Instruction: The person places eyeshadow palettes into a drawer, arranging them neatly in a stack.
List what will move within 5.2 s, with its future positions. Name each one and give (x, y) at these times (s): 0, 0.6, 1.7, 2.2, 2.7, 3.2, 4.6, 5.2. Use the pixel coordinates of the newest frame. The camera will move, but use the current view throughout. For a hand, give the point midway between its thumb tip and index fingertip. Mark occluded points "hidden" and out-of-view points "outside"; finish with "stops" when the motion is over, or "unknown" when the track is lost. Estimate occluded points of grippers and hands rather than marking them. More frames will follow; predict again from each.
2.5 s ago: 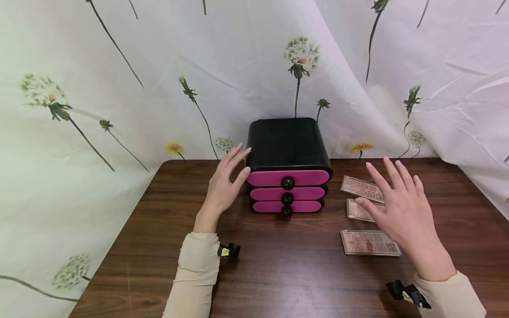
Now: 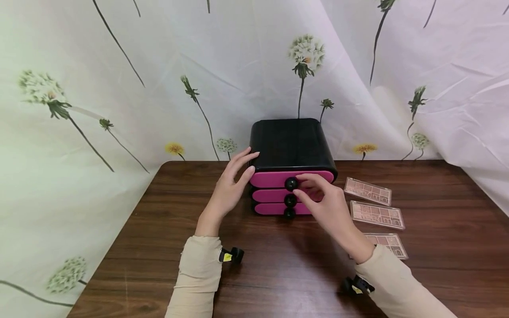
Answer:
pink drawer with black knob: (292, 178) (292, 180) (293, 193) (294, 197) stops
right hand: (285, 186) (282, 187) (285, 207) (285, 213) (288, 215) (305, 218) (372, 238) (378, 247)

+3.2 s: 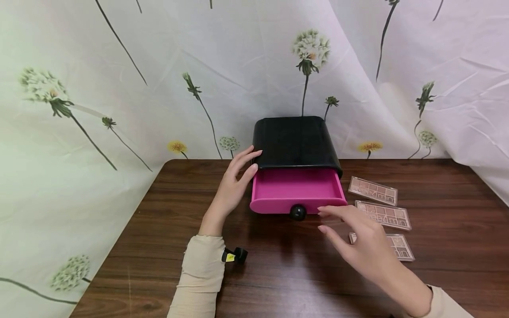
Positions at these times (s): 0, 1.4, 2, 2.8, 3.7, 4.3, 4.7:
clear eyeshadow palette: (394, 247) (394, 247) (394, 247) (382, 247) (385, 223) (386, 199) (364, 189)
right hand: (309, 218) (377, 239) (383, 248) (380, 250) (386, 232) (389, 206) (368, 190)

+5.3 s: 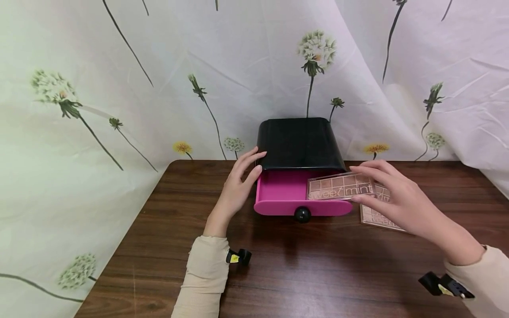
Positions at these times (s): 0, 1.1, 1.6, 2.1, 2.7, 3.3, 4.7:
clear eyeshadow palette: (340, 187) (321, 191) (319, 196) (310, 198) (300, 200) stops
right hand: (342, 186) (325, 193) (325, 198) (323, 200) (341, 195) (373, 208) (391, 219)

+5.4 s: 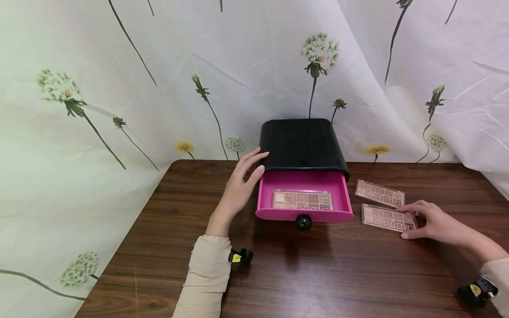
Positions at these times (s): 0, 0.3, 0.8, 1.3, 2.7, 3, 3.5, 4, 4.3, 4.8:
clear eyeshadow palette: (389, 219) (389, 218) (388, 217) (391, 215) (387, 209) (378, 205) (357, 199) (339, 195) (331, 194) (319, 195)
right hand: (388, 223) (388, 223) (390, 221) (394, 222) (392, 218) (384, 214) (362, 207) (343, 202) (334, 201) (322, 196)

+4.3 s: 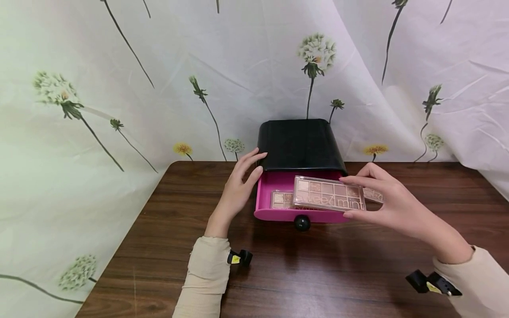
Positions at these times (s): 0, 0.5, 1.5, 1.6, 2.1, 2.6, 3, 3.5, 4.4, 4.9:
clear eyeshadow palette: (328, 194) (317, 195) (306, 195) stops
right hand: (332, 201) (320, 196) (309, 195) (309, 195) (310, 193) (320, 187) (338, 187) (360, 185) (373, 185) (377, 189)

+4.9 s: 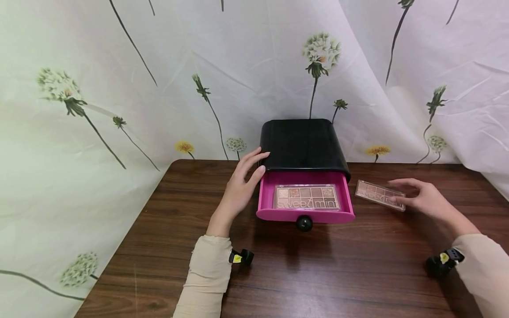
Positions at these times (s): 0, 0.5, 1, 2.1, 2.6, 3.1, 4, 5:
clear eyeshadow palette: (381, 195) (378, 195) (379, 195) (379, 198) (383, 197) (384, 195) (394, 200) hidden
right hand: (379, 190) (375, 195) (375, 198) (375, 200) (379, 199) (380, 198) (393, 205) (387, 210)

